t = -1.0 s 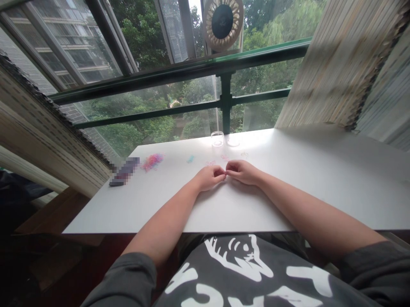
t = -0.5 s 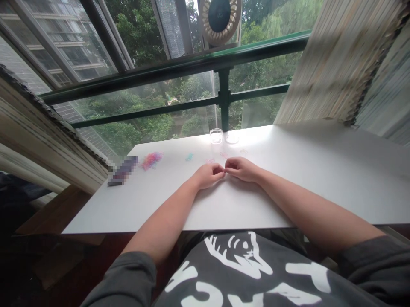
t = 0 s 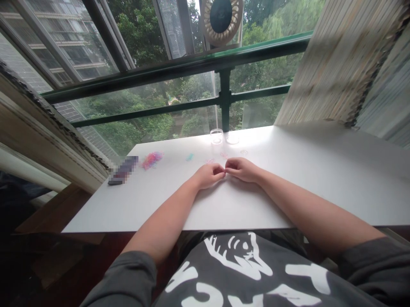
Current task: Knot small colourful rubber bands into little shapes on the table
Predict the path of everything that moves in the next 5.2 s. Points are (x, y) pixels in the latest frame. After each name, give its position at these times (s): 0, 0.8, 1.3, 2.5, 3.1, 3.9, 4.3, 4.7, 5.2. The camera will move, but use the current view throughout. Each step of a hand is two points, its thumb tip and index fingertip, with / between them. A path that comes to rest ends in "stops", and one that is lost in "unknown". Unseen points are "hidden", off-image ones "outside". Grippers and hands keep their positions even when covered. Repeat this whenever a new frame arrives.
pink knotted rubber band: (225, 171) (226, 171) (226, 171) (225, 171) (224, 167) (225, 167) (224, 167) (209, 159) (210, 160)
left hand: (226, 175)/(224, 175) (226, 175)/(225, 175) (226, 175)/(225, 175) (224, 172)/(224, 174) (222, 171)/(221, 172) (222, 171)/(221, 172) (221, 169)/(221, 171) (207, 159)/(209, 158) (205, 160)/(208, 159)

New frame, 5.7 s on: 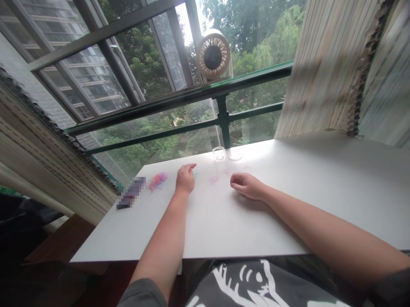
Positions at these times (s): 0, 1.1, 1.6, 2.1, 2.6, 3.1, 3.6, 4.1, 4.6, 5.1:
small pink rubber band: hidden hidden (160, 190) (166, 191) (210, 181) (226, 187) (228, 187) stops
left hand: (189, 171)/(195, 166) (167, 193)/(164, 190) (165, 195)/(163, 190) (166, 194)/(168, 195) (210, 181)/(209, 187) (225, 188)/(224, 193) (225, 190)/(223, 195) (226, 188)/(228, 190) (228, 190)/(226, 193) (229, 190)/(227, 192)

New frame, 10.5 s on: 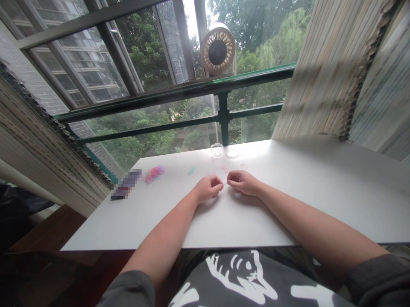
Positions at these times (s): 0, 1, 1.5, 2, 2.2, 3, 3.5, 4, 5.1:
small pink rubber band: (225, 183) (214, 178) (208, 176) (209, 176) (209, 177) (215, 180) stops
left hand: (223, 187)/(221, 188) (213, 179)/(213, 179) (206, 176)/(207, 176) (207, 177)/(207, 177) (207, 177)/(208, 177) (214, 182)/(214, 182) stops

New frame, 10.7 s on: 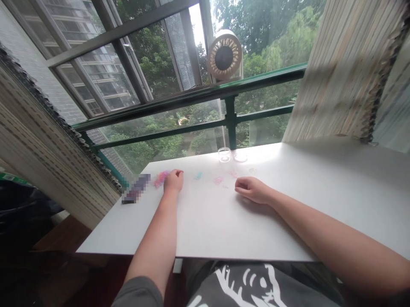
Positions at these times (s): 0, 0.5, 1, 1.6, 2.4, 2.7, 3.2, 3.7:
left hand: (182, 174)/(184, 174) (160, 175)/(164, 170) (163, 184)/(166, 181) (171, 185)/(166, 181) (170, 184)/(166, 181) (164, 180)/(163, 181) (165, 178)/(164, 178) (170, 177)/(169, 174)

